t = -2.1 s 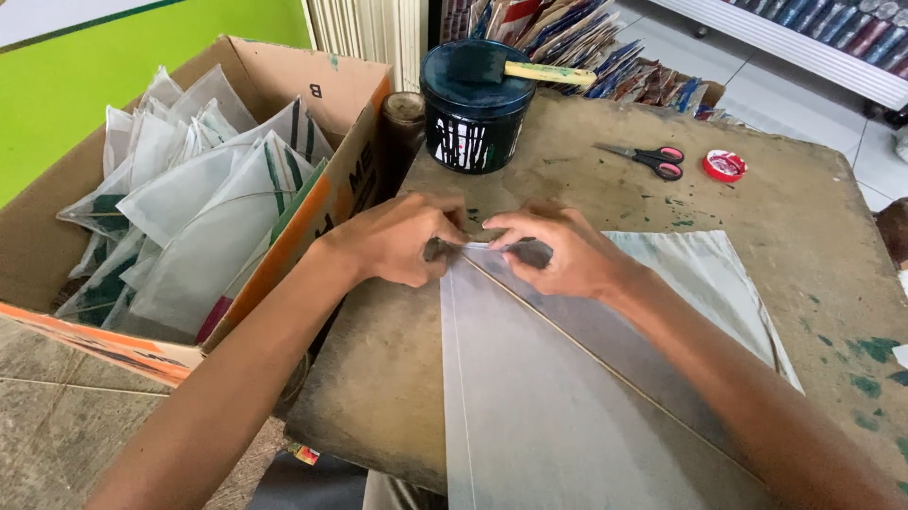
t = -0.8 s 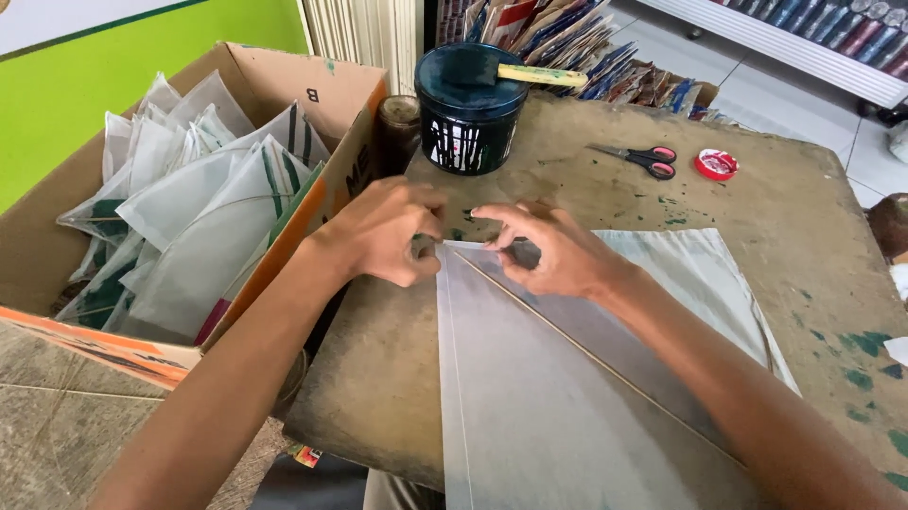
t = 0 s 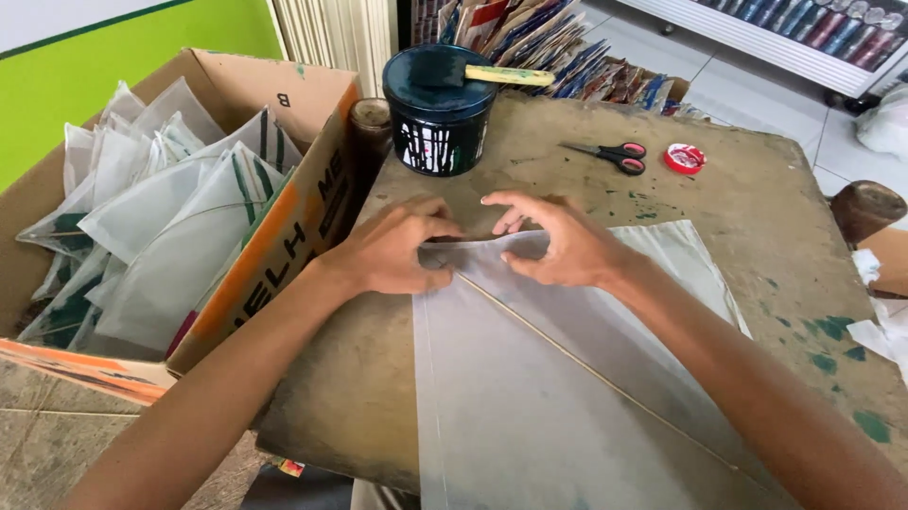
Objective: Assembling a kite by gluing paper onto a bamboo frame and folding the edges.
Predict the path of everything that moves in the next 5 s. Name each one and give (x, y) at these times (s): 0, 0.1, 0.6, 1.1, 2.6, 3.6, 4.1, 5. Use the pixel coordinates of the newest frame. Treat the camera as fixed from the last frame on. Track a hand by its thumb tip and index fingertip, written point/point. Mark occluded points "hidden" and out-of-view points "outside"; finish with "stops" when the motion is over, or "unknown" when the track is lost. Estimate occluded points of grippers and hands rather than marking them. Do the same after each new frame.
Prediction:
white paper kite with bamboo frame: (585, 368) (583, 367) (578, 366) (577, 363) (572, 362) stops
left hand: (450, 268)/(464, 242) (468, 262)/(470, 240) (489, 268)/(503, 233) (533, 250)/(530, 233) (543, 248)/(537, 241) (569, 252)/(552, 240) (632, 265)/(615, 236) (643, 244)/(631, 234)
right hand: (507, 261)/(483, 201) (510, 262)/(489, 200) (532, 250)/(511, 196) (551, 246)/(534, 192) (573, 245)/(553, 203) (625, 234)/(601, 191) (639, 267)/(622, 204) (655, 264)/(644, 185)

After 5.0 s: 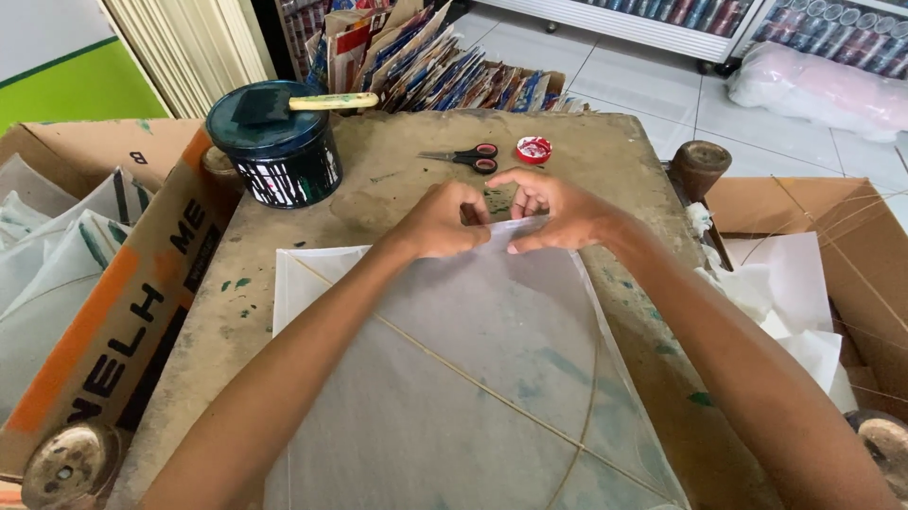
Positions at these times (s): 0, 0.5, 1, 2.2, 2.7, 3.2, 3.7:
left hand: (495, 237)/(488, 230) (494, 241)/(487, 232) (492, 245)/(486, 233) (485, 246)/(482, 232) (467, 247)/(472, 235) (468, 252)/(467, 243) (583, 281)/(601, 284)
right hand: (513, 254)/(491, 182) (536, 238)/(514, 184) (550, 237)/(529, 186) (556, 232)/(536, 182) (557, 234)/(538, 190) (602, 247)/(569, 196) (593, 260)/(593, 189)

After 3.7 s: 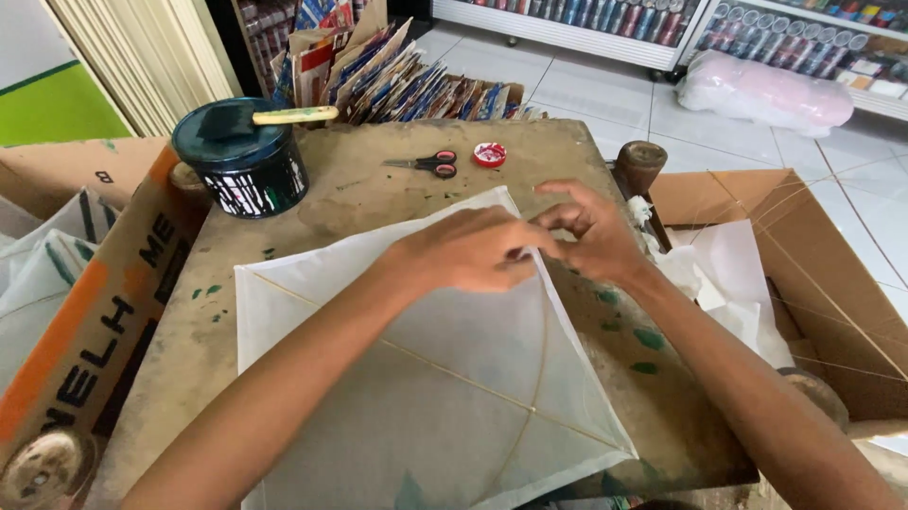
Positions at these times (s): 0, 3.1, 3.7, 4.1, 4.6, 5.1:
white paper kite with bamboo frame: (414, 348) (322, 192) (354, 223) (374, 262) (375, 287) (375, 295)
left hand: (522, 266)/(539, 269) (630, 190)/(629, 172) (454, 401)/(472, 381) (466, 420)/(477, 391) (461, 431)/(478, 411) (466, 442)/(478, 435)
right hand: (539, 252)/(534, 188) (554, 301)/(566, 262) (560, 310)/(549, 247) (565, 336)/(557, 265) (564, 352)/(552, 279) (571, 363)/(558, 300)

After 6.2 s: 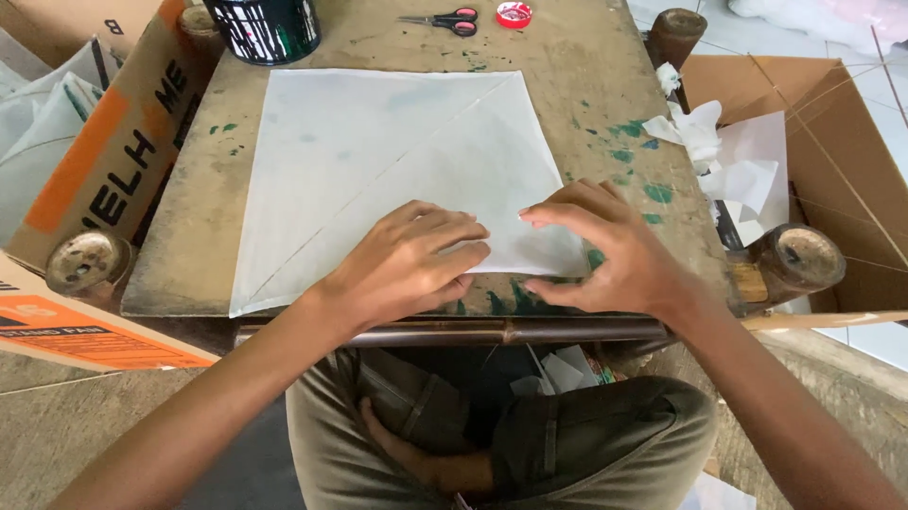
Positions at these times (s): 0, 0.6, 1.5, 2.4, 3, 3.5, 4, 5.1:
white paper kite with bamboo frame: (403, 170) (397, 163) (395, 163) (397, 159) (396, 156) (399, 154) (400, 152) (404, 147)
left hand: (467, 266)/(486, 258) (454, 267)/(473, 258) (464, 260)/(465, 272) (466, 265)/(460, 276) (457, 261)/(467, 258) (443, 248)/(458, 252) (435, 235)/(451, 250) (424, 250)/(432, 248)
right hand: (528, 276)/(522, 218) (530, 248)/(518, 235) (526, 265)/(526, 249) (527, 242)/(527, 238) (532, 228)/(533, 229) (537, 229)/(534, 231) (547, 229)/(539, 235) (577, 228)/(582, 224)

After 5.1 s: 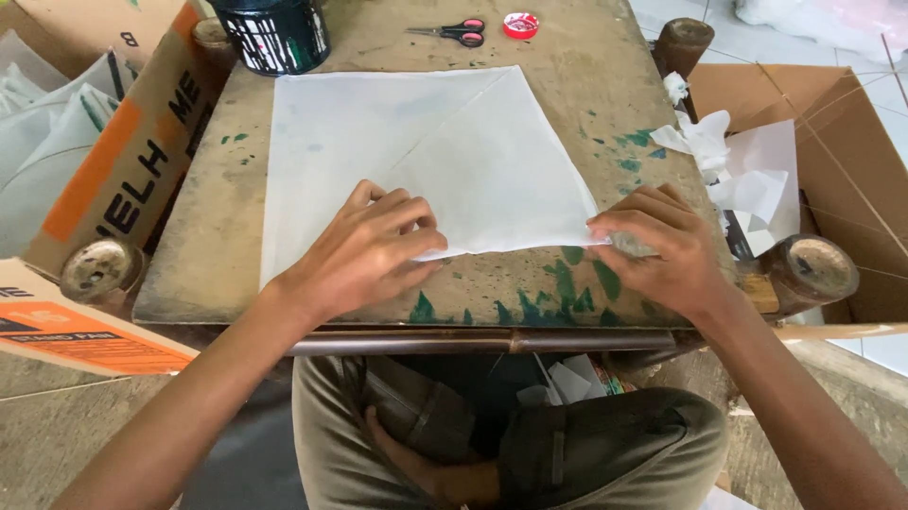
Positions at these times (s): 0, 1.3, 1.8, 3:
white paper kite with bamboo frame: (411, 156) (429, 157) (450, 122) (437, 122)
left hand: (430, 258)/(439, 256) (360, 277)/(363, 264) (359, 225)/(363, 207) (294, 222)/(318, 222)
right hand: (584, 236)/(589, 232) (592, 255)/(613, 231) (582, 249)/(598, 219) (574, 243)/(561, 224)

